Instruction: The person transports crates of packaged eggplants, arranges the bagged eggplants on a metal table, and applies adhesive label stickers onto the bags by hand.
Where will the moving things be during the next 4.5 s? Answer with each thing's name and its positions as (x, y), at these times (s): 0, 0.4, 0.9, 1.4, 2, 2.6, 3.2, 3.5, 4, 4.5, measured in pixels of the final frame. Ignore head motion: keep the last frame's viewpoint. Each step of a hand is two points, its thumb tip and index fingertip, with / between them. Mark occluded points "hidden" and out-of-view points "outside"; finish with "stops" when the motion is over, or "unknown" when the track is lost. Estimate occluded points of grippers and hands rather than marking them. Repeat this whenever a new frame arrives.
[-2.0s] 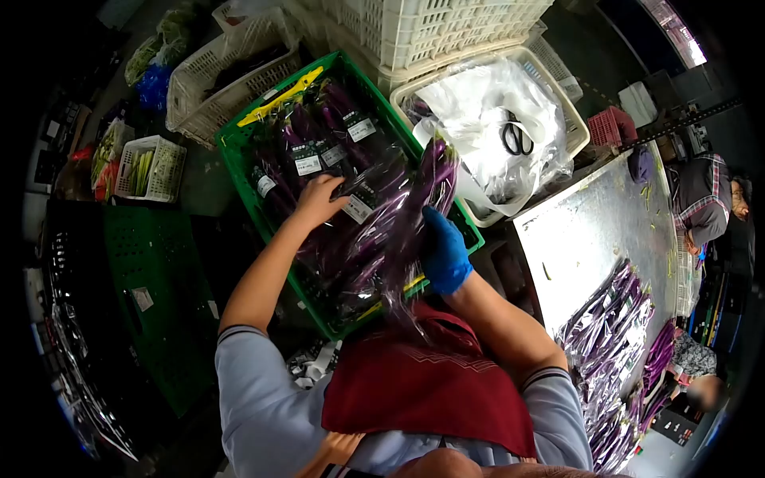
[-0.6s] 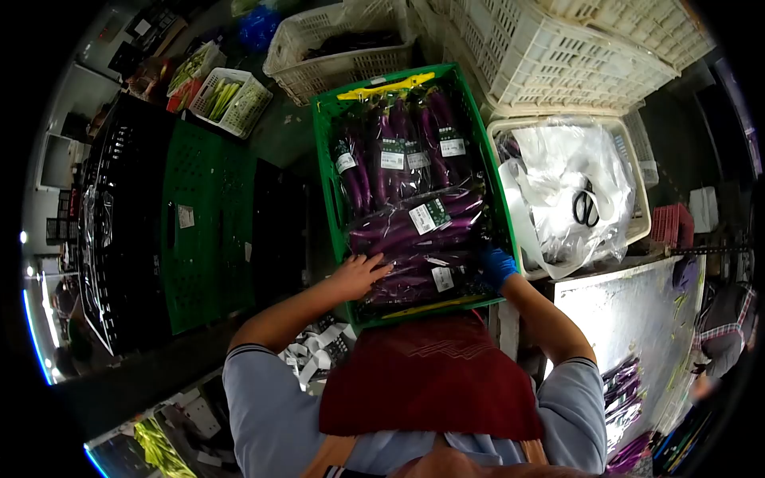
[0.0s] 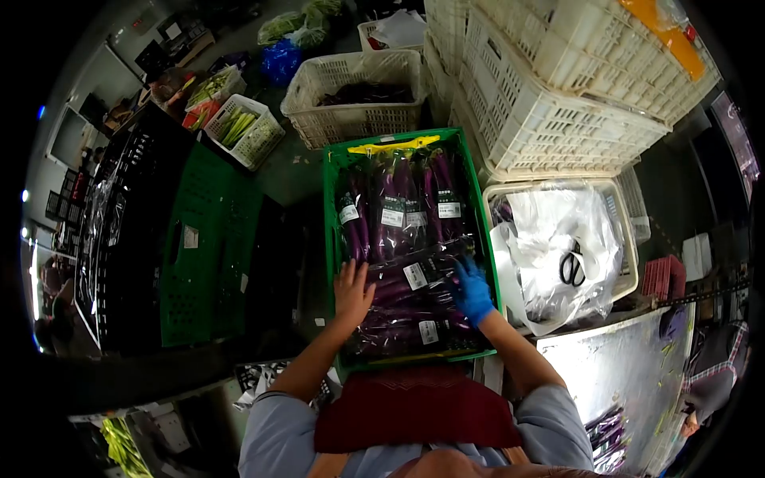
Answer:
labeled bag of eggplants: (412, 277) (411, 277) (411, 277) (410, 274) (406, 273) (404, 263) stops
labeled bag of eggplants: (392, 206) (392, 206) (392, 206) (392, 206) (395, 208) (375, 203) (381, 206) (366, 220) (380, 208) (372, 213)
labeled bag of eggplants: (416, 209) (416, 209) (416, 209) (416, 209) (416, 209) (416, 209) (417, 205) (406, 232) (404, 219) (407, 217)
left hand: (370, 288)/(357, 264) (350, 342)/(341, 334) (348, 340)/(334, 344) (338, 323)/(326, 323) (393, 166)/(394, 166) (360, 174)/(367, 169) (372, 180)/(383, 160) (355, 190)/(374, 172) (374, 183)/(384, 168) (363, 186)/(380, 168)
right hand: (451, 281)/(456, 257) (489, 303)/(497, 291) (491, 301)/(498, 297) (372, 294)/(370, 276) (412, 238)/(415, 232) (397, 170)/(405, 166) (394, 159)/(395, 156) (405, 164)/(406, 161) (396, 163)/(398, 160) (395, 183)/(400, 175)

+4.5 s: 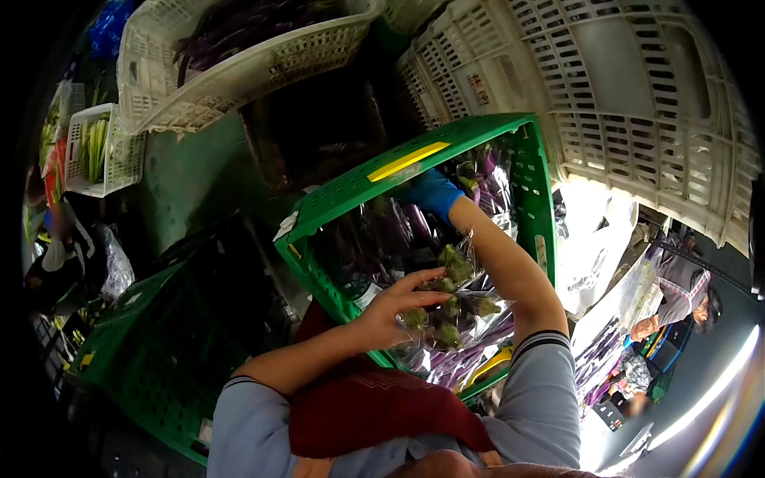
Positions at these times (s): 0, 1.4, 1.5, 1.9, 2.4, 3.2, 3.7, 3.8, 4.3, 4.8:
labeled bag of eggplants: (433, 325) (425, 343) (423, 340) (426, 345) (424, 342) (430, 346) (405, 255) (402, 250) (386, 244) (390, 245)
labeled bag of eggplants: (466, 287) (460, 292) (456, 288) (458, 292) (456, 291) (462, 297) (436, 246) (436, 244) (434, 230) (434, 230)
left hand: (430, 333)/(451, 298) (420, 349)/(443, 317) (416, 347)/(439, 315) (417, 351)/(439, 322) (415, 351)/(436, 319) (420, 350)/(443, 323) (415, 250)/(405, 243) (409, 255)/(402, 252) (386, 287)/(363, 255) (420, 276)/(440, 247)
right hand: (394, 189)/(392, 166) (411, 161)/(405, 152) (419, 153)/(409, 150) (374, 203)/(369, 181) (374, 226)/(360, 202) (400, 213)/(390, 197) (442, 199)/(444, 181) (445, 194)/(447, 183) (397, 307)/(409, 277) (519, 385)/(537, 381)

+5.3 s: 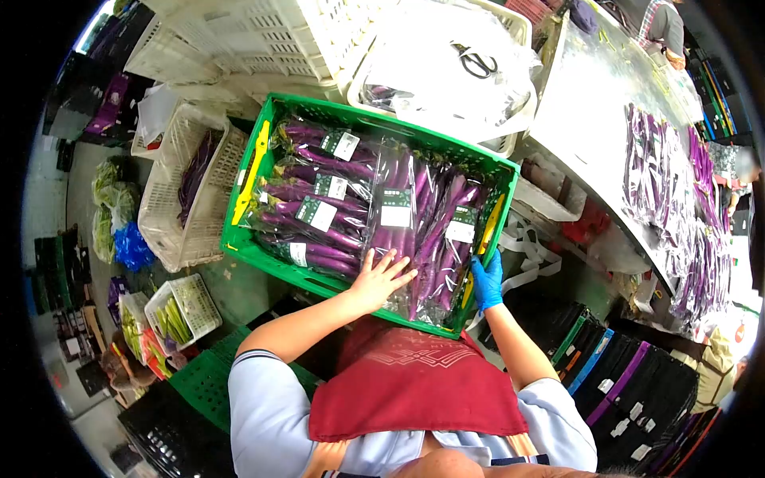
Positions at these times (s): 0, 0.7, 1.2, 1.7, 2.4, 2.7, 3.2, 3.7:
green plastic crate with yellow latches: (371, 213) (371, 210) (368, 209) (361, 217) (289, 307) (195, 461) outside outside
left hand: (387, 289)/(414, 272) (385, 237)/(388, 207) (253, 169)/(241, 163) (235, 198)/(235, 210) unknown
right hand: (473, 260)/(482, 247) (475, 260)/(483, 251) (479, 255)/(483, 251) (488, 237)/(490, 233) (719, 242)/(709, 225) unknown

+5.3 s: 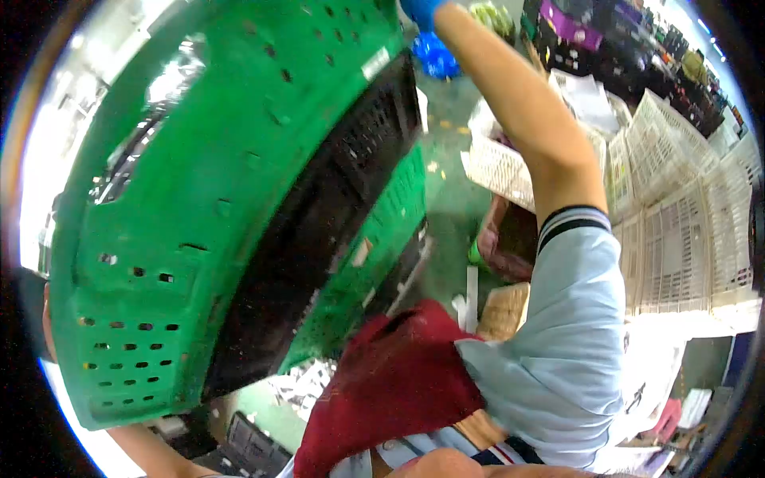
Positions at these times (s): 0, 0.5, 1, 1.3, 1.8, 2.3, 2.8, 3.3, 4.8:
green plastic crate with yellow latches: (203, 191) (214, 158) (296, 80) stops
left hand: (91, 357)/(80, 347) (184, 394)/(156, 386) (260, 440)/(238, 419) (430, 418)/(448, 408) outside outside outside outside (544, 369)/(544, 362)
right hand: outside (386, 18)/(374, 10) (421, 291)/(420, 291) (483, 398)/(482, 396) unknown

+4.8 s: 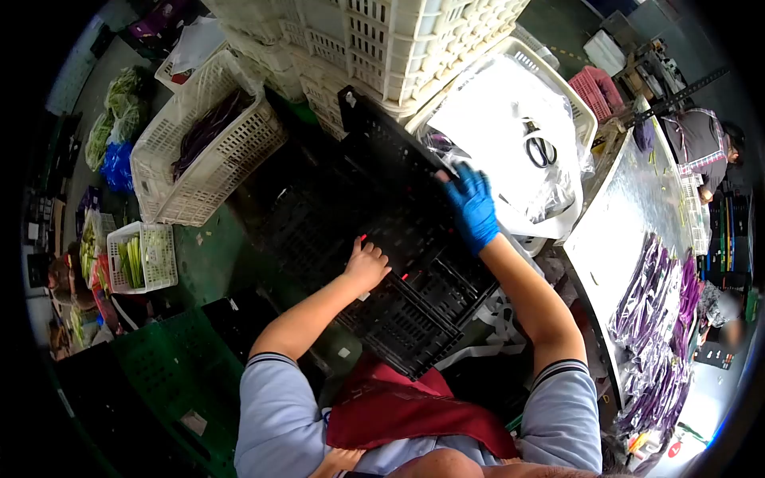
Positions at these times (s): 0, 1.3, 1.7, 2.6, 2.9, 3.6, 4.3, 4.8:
black folding crate: (382, 239) (388, 256) (406, 264) (389, 255) stops
labeled bag of eggplants: hidden hidden hidden (646, 292) (646, 292) (651, 281) (498, 306) (319, 269)
labeled bag of eggplants: hidden hidden hidden (669, 318) (661, 310) (663, 317) (590, 287) (351, 238)
left hand: (389, 267)/(382, 260) (255, 207)/(255, 204) (273, 216)/(288, 192) (550, 317)/(567, 294) (615, 297)/(615, 289) (655, 288)/(653, 272) (489, 314)/(461, 284) (328, 273)/(314, 278)
right hand: (454, 201)/(437, 176) (488, 325)/(490, 316) (442, 383)/(446, 375) (666, 325)/(671, 326) (659, 316)/(658, 318) (654, 332)/(656, 321) (594, 311)/(588, 285) (364, 239)/(363, 233)

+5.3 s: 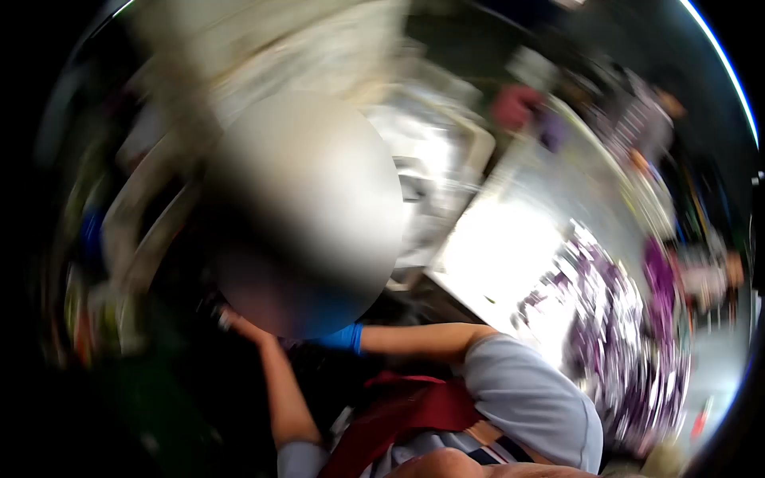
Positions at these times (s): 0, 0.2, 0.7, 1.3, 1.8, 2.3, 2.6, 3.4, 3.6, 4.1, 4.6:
black folding crate: (257, 347) (257, 347) (257, 347) (257, 347) (257, 347) (257, 347) (257, 347) (275, 311) (276, 311) (279, 305) (281, 325)
labeled bag of eggplants: hidden (590, 277) (591, 284) (577, 289) (544, 300) (315, 331) (275, 279) (283, 271) stops
labeled bag of eggplants: hidden (608, 310) (608, 310) (602, 308) (610, 299) (486, 247) (379, 264) (285, 317) (317, 336) (318, 338) (312, 333)
left hand: (245, 303)/(226, 301) (353, 235)/(331, 213) (556, 282)/(543, 271) (537, 286)/(535, 280) (513, 279)/(510, 265) (303, 326)/(301, 313) (271, 288)/(270, 282) (282, 319)/(279, 296) (313, 332)/(310, 311) (315, 333)/(304, 310) (318, 364)/(292, 332)
right hand: (305, 330)/(295, 318) (470, 314)/(467, 294) (610, 313)/(619, 313) (600, 317)/(605, 311) (613, 321)/(622, 308) (534, 290)/(533, 251) (435, 301)/(427, 259) (387, 308)/(380, 298) (399, 319)/(394, 311) (409, 333)/(404, 324) (487, 345)/(480, 339)

